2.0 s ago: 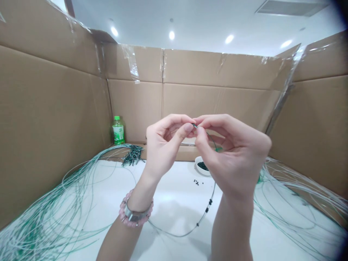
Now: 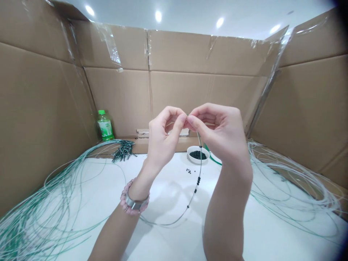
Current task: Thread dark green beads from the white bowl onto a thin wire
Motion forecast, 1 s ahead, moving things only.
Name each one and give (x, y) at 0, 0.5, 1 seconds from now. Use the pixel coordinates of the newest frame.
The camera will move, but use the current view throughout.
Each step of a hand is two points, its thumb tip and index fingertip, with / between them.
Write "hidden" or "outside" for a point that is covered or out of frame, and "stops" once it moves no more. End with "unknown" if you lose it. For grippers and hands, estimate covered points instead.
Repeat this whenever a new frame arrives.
dark green bead: (201, 147) (210, 152) (210, 151)
left hand: (188, 114)/(186, 121) (184, 160)/(185, 159) (187, 170)/(186, 171)
right hand: (187, 119)/(188, 124) (195, 116)/(198, 123) (198, 116)/(200, 122)

